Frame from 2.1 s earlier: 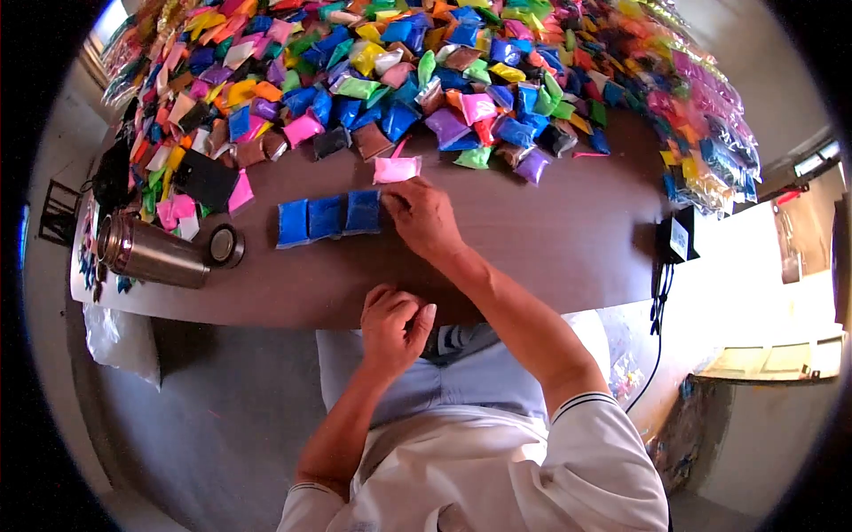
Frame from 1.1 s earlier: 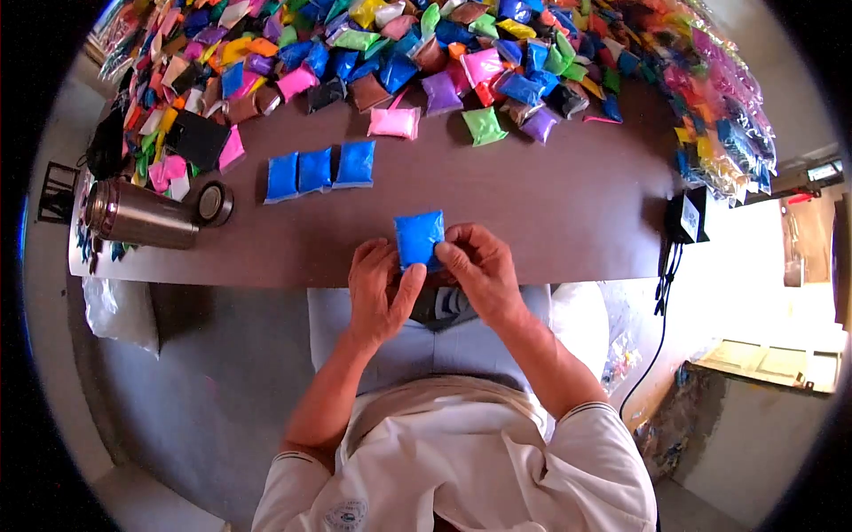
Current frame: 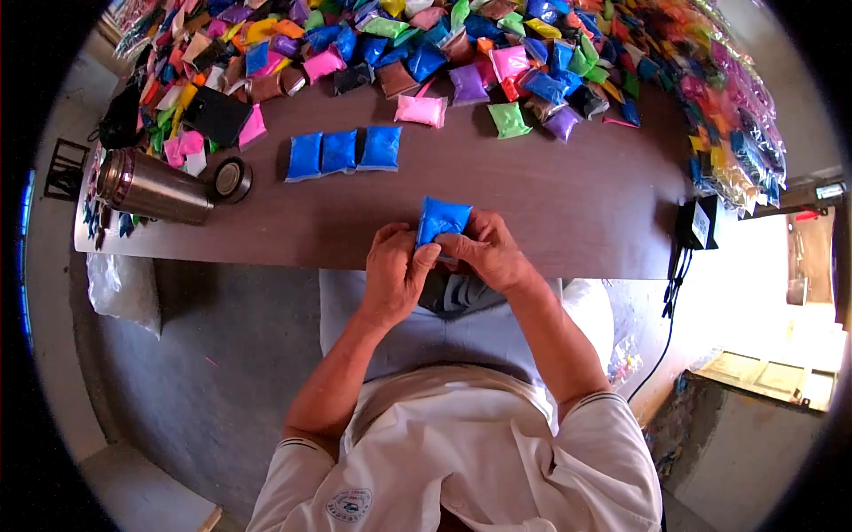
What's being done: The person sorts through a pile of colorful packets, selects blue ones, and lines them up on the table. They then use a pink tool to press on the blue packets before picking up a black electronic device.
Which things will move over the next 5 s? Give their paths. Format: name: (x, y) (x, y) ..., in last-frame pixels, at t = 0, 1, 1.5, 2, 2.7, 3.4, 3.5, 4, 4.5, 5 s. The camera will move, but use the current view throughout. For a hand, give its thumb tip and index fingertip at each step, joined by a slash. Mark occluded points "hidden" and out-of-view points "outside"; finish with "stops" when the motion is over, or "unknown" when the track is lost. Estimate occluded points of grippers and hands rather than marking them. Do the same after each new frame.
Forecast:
blue packet: (442, 222) (427, 150) (419, 151) stops
blue packet: (546, 86) (546, 86) (546, 86) (546, 86) (510, 184) (457, 239) (455, 237) (455, 234) stops
right hand: (442, 238)/(438, 243) (434, 152)/(448, 127) (428, 154)/(430, 142) (533, 115)/(543, 103) (532, 183)/(529, 170) (452, 231)/(448, 230) (459, 229)/(452, 230) (454, 240)/(446, 246) (462, 227)/(451, 241) (455, 235)/(449, 241)

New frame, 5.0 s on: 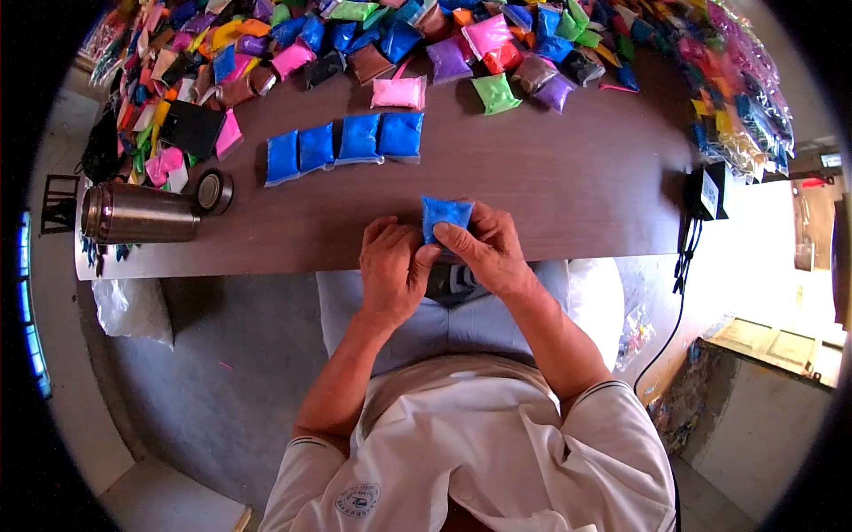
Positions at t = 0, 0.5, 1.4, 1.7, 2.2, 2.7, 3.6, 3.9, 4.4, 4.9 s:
blue packet: (445, 219) (444, 218) (439, 221) (453, 226) (447, 225) (443, 228) (457, 265) (452, 250) (460, 260) (463, 262)
left hand: (440, 241)/(425, 245) (437, 238)/(422, 250) (438, 241)/(425, 248) (438, 242)/(427, 248) (422, 246)/(422, 247) (429, 249)/(420, 243) (459, 289)/(459, 276) (451, 274)/(451, 272) (467, 286)/(457, 284) (467, 288)/(458, 284)
right hand: (443, 226)/(439, 233) (444, 238)/(439, 232) (450, 219)/(441, 220) (463, 221)/(461, 214) (444, 234)/(444, 211) (437, 239)/(443, 232) (460, 261)/(455, 258) (477, 142)/(477, 137) (400, 86)/(392, 80) (408, 77)/(407, 74)

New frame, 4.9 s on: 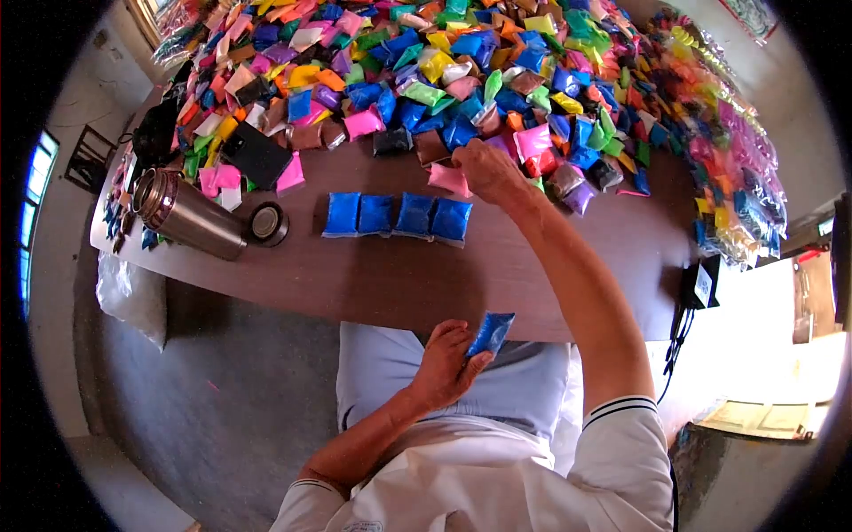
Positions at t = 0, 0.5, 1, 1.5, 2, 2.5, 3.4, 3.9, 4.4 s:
blue packet: (490, 335) (492, 338) (493, 340) (494, 341) (495, 342) (496, 344) (511, 332) (512, 322) (507, 323)
thin pink plastic tool: (448, 166) (444, 169) (447, 166) (445, 171) (444, 170) (458, 158) (543, 305) (522, 315) (510, 315)
left hand: (491, 357)/(481, 354) (489, 356)/(485, 356) (492, 358)/(482, 355) (492, 362)/(484, 351) (495, 361)/(480, 358) (495, 366)/(484, 348) (508, 341)/(503, 373) (509, 332)/(505, 362) (509, 331)/(499, 367)
right hand: (462, 167)/(461, 164) (464, 167)/(463, 166) (467, 166)/(464, 165) (465, 174)/(466, 170) (463, 169)/(465, 170) (451, 162)/(460, 156) (551, 313)/(553, 312) (532, 316)/(542, 316) (519, 315)/(529, 316)

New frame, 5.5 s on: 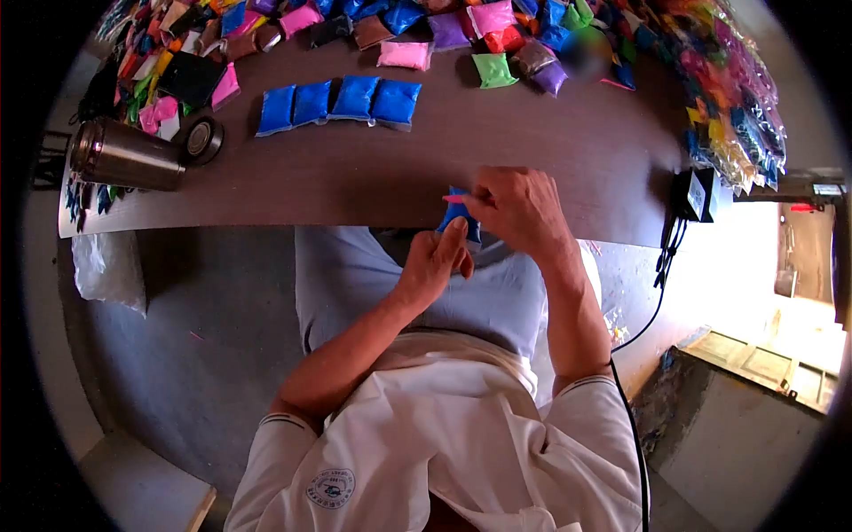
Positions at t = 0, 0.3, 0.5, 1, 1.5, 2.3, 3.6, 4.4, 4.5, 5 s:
blue packet: (459, 215) (461, 213) (457, 212) (474, 208) (466, 208) (469, 208) (460, 210) (471, 193) (468, 196) (452, 124)
thin pink plastic tool: (457, 199) (456, 173) (479, 184) (490, 181) (488, 182) (510, 168) (478, 189) (482, 206) (476, 207) (459, 121)
left hand: (462, 219)/(449, 266) (461, 219)/(447, 265) (457, 226)/(453, 268) (466, 238)/(458, 266) (455, 220)/(461, 262) (460, 219)/(456, 261) (456, 218)/(448, 257) (459, 213)/(459, 244) (460, 213)/(464, 243) (452, 238)/(444, 268)
right hand: (471, 200)/(489, 198) (471, 174)/(486, 174) (485, 191)/(501, 194) (486, 198)/(492, 201) (499, 194)/(502, 194) (520, 177)/(532, 183) (490, 190)/(507, 195) (488, 216)/(503, 203) (487, 216)/(499, 199) (462, 130)/(474, 121)

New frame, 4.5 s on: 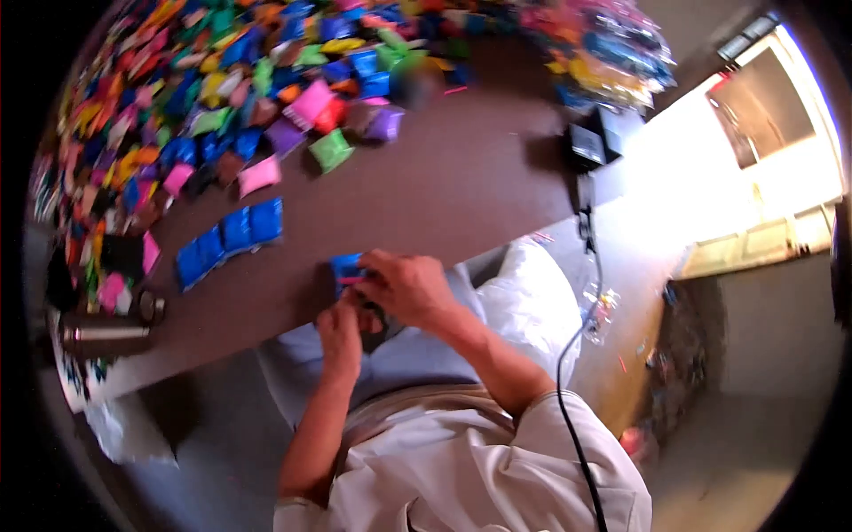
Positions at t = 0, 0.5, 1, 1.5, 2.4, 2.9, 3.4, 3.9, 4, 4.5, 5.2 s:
blue packet: (347, 273) (309, 219) (295, 206) stops
thin pink plastic tool: (353, 281) (311, 216) (331, 234) (413, 325) (439, 319) stops
left hand: (345, 290)/(364, 312) (354, 312)/(363, 338) (341, 325)/(349, 348) (417, 325)/(425, 340) (435, 291)/(431, 322) (436, 297)/(427, 321) (437, 299)/(426, 319) (440, 298)/(432, 302) stops
right hand: (365, 283)/(369, 264) (315, 222)/(323, 208) (348, 255)/(346, 246) (422, 342)/(423, 342) (626, 294)/(619, 296) (609, 138)/(617, 157) (601, 136)/(615, 154) (600, 135)/(613, 148) (598, 135)/(614, 148) (604, 140)/(616, 152) (597, 131)/(612, 143)

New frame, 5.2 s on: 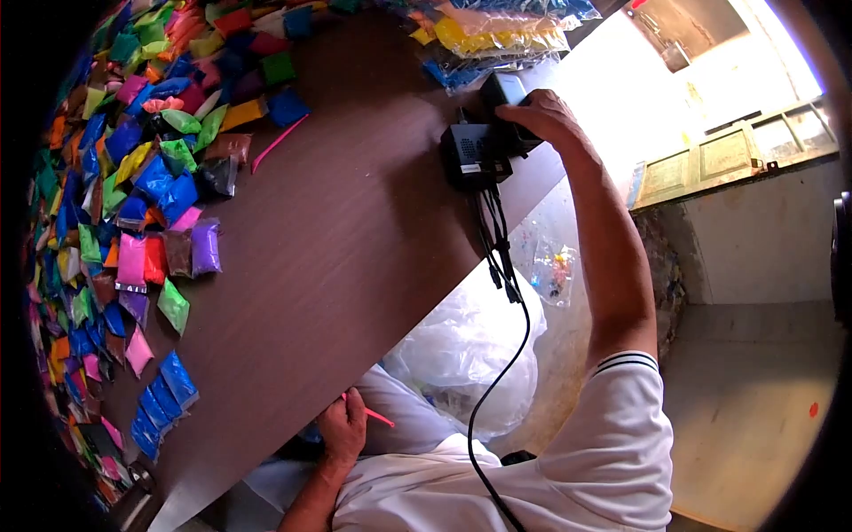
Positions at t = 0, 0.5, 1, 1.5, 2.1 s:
left hand: (354, 395)/(352, 393) (353, 396)/(352, 406) (354, 395)/(353, 414) stops
right hand: (498, 112)/(524, 118) (500, 124)/(520, 112) (499, 121)/(521, 109) (528, 110)/(543, 116) (604, 135)/(593, 150)

